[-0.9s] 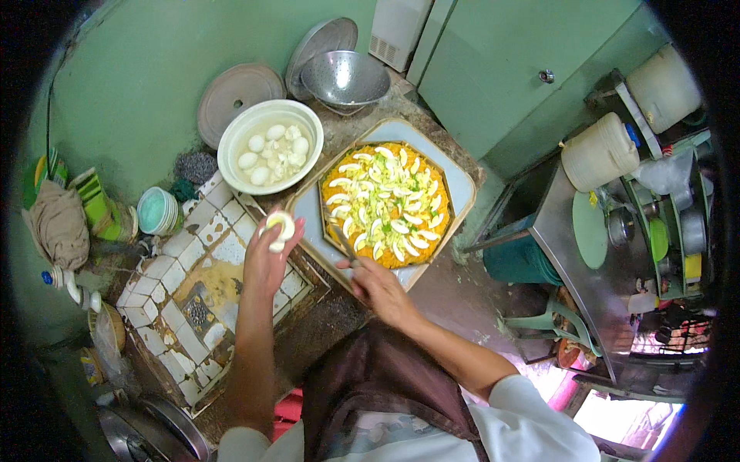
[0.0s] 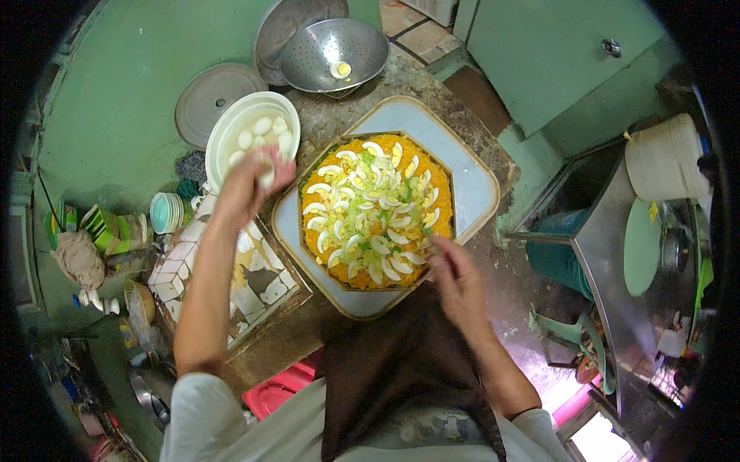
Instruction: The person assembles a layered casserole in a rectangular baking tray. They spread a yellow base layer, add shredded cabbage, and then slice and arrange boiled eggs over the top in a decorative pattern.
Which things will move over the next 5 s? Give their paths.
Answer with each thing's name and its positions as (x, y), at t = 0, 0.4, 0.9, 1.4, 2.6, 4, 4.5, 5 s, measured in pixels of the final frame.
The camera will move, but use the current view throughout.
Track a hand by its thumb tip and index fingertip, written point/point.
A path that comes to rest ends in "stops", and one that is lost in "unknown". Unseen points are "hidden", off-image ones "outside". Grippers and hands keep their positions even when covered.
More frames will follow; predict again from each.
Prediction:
small kitchen knife: (429, 238) (337, 275) (347, 261) (347, 270) (382, 265) (391, 224) (420, 123) (336, 39)
boiled egg half: (266, 177) (314, 256) (330, 232) (332, 225) (361, 230) (366, 213) (332, 62) (330, 73)
left hand: (265, 154)/(275, 146) (308, 254)/(315, 238) (327, 228)/(338, 219) (332, 223)/(343, 212) (356, 226)/(366, 217) (359, 213)/(363, 205) (338, 64)/(340, 57) (249, 202)/(259, 199)
right hand: (435, 263)/(433, 243) (356, 301)/(354, 284) (352, 280)/(354, 264) (344, 284)/(345, 266) (389, 279)/(388, 262) (411, 246)/(405, 237) (441, 142)/(437, 135) (345, 38)/(344, 33)

